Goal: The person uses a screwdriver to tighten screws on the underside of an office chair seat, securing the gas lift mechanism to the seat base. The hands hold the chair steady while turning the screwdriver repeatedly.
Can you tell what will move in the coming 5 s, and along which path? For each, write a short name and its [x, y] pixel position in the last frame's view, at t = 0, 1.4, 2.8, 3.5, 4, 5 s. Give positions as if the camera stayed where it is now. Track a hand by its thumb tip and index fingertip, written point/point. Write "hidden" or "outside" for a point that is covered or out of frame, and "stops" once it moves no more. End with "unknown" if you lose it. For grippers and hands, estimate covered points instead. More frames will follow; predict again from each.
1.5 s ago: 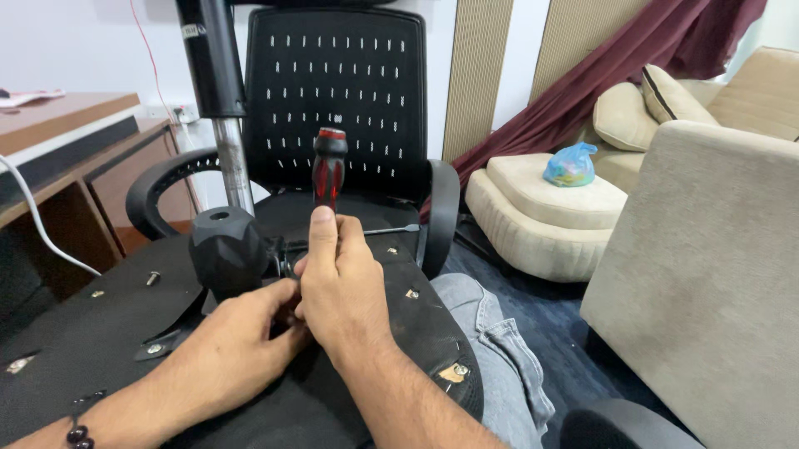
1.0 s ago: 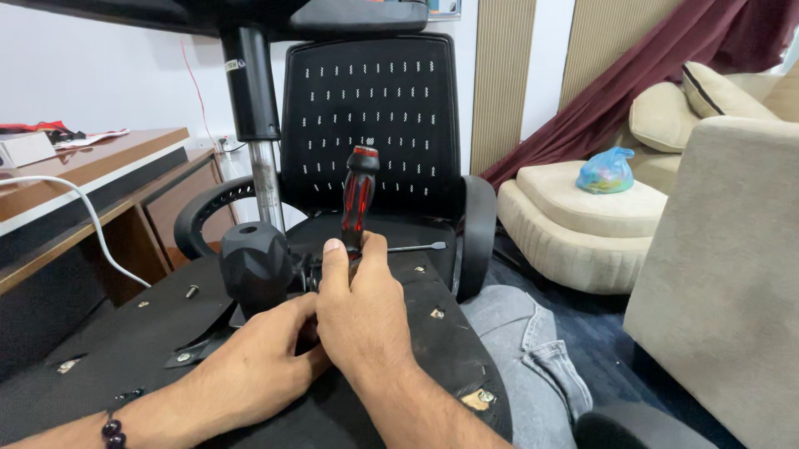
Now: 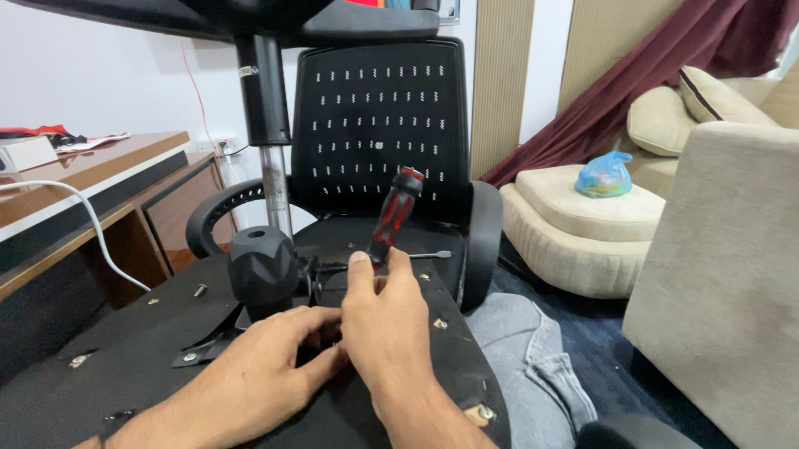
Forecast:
red and black screwdriver: [385, 239] [374, 265] [388, 265] stops
left hand: [344, 354]/[346, 327] [313, 361]/[319, 341] [332, 341]/[335, 323] [333, 335]/[339, 312] [333, 333]/[340, 314] [329, 321]/[339, 313]
right hand: [361, 252]/[371, 254] [341, 263]/[346, 280] [363, 265]/[364, 281] [366, 264]/[369, 280] stops

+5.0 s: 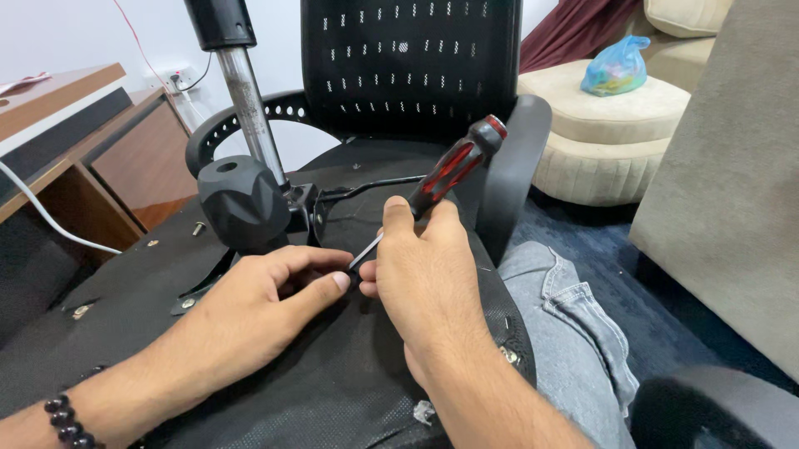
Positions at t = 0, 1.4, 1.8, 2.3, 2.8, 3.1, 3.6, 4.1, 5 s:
red and black screwdriver: [427, 195] [430, 190] [431, 191] [424, 185] [423, 184] [425, 185] [424, 186] [426, 188] [361, 184]
black office chair seat with gas lift: [272, 272] [271, 281] [280, 283] [271, 281] [271, 277] [272, 275] [277, 278] [279, 275] [277, 317]
left hand: [344, 279]/[354, 264] [231, 161]/[249, 188] [236, 164]/[261, 192] [229, 162]/[260, 185] [226, 162]/[256, 186] [224, 160]/[256, 182] [240, 156]/[263, 192] [277, 189]/[264, 199] [333, 308]/[326, 300]
right hand: [394, 193]/[393, 222] [397, 189]/[395, 221] [398, 190]/[394, 222] [393, 188]/[392, 220] [390, 189]/[387, 215] [394, 187]/[390, 217] [394, 191]/[390, 221] [396, 195]/[391, 221] [353, 217]/[356, 220]

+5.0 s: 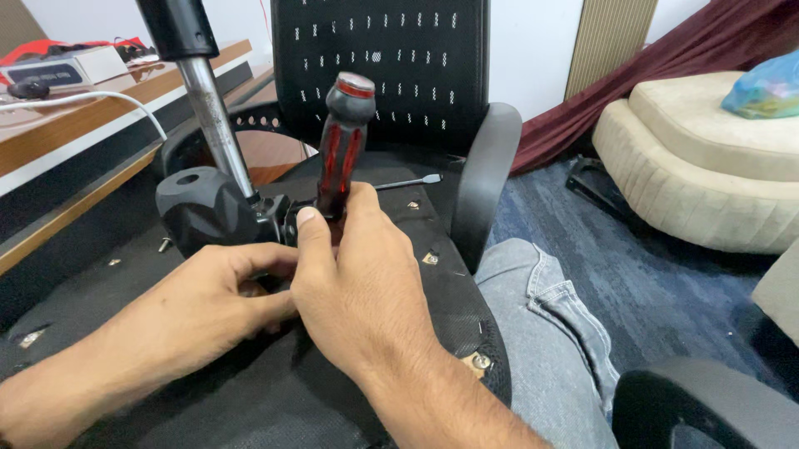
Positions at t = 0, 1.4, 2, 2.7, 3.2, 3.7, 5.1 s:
red and black screwdriver: [335, 187] [276, 178] [304, 163] [290, 168] [292, 157] stops
left hand: [310, 297]/[313, 288] [300, 295]/[309, 293] [316, 279]/[322, 288] [313, 285]/[308, 287] stops
right hand: [312, 218]/[330, 220] [283, 206]/[311, 187] [300, 180]/[308, 181] [275, 179]/[319, 166] [283, 172]/[306, 178] [272, 185]/[296, 180] [289, 181]/[310, 146]

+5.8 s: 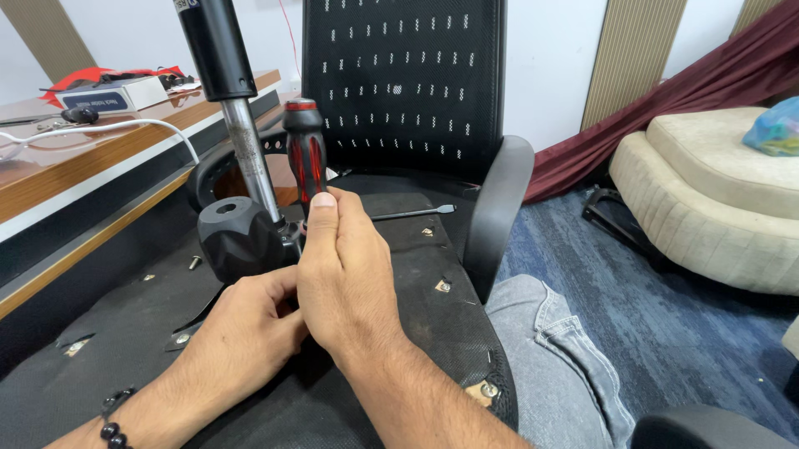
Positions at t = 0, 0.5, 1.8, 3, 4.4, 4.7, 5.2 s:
red and black screwdriver: [312, 190] [338, 201] [290, 183] [298, 195] [303, 192] [301, 194] [308, 193]
left hand: [329, 300]/[325, 314] [325, 312]/[328, 311] [328, 305]/[328, 321] [324, 314]/[317, 317] [331, 315]/[323, 321] [331, 314]/[322, 319] [336, 323]/[329, 318]
right hand: [323, 198]/[315, 207] [302, 186]/[316, 222] [285, 197]/[313, 213] [285, 218]/[316, 211] [301, 206]/[308, 208] [286, 221]/[321, 211] [297, 210]/[318, 206]

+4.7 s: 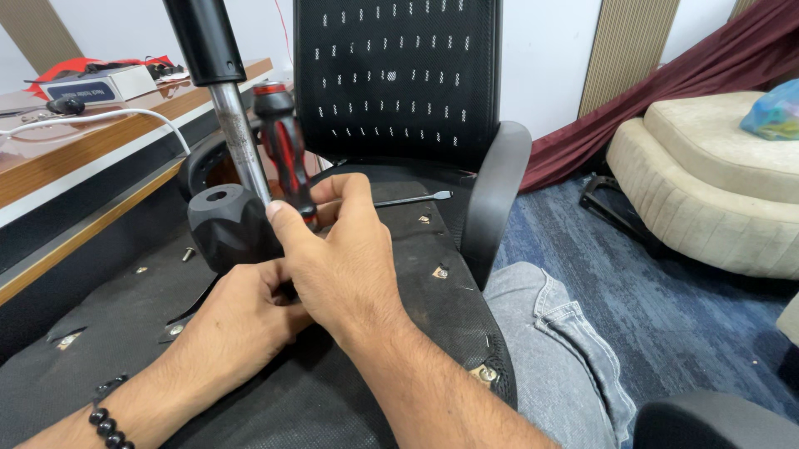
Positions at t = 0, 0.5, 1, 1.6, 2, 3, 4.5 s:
red and black screwdriver: [293, 181] [301, 180] [306, 179] [321, 178] [301, 184] [292, 185] [289, 208]
right hand: [279, 208]/[315, 199] [289, 196]/[311, 193] [289, 199]/[304, 197] [298, 192]/[317, 190] [277, 207]/[316, 207] [267, 207]/[310, 204] [265, 232]/[319, 227]

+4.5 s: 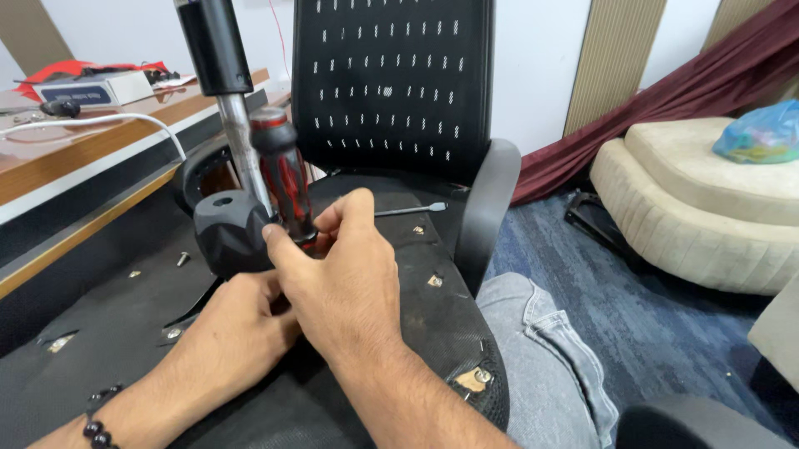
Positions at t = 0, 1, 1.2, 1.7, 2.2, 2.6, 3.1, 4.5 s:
red and black screwdriver: [295, 210] [299, 196] [316, 188] [333, 198] [318, 188] stops
left hand: [325, 302]/[323, 304] [328, 286]/[333, 285] [322, 289]/[326, 296] [329, 291]/[334, 290] [319, 290]/[325, 301] [317, 293]/[322, 306] [317, 294]/[324, 305] [329, 300]/[322, 298]
right hand: [271, 232]/[323, 229] [282, 231]/[323, 224] [288, 226]/[330, 221] [299, 219]/[343, 229] [321, 213]/[326, 201] [306, 201]/[335, 207] [298, 218]/[327, 212] [321, 200]/[304, 219]

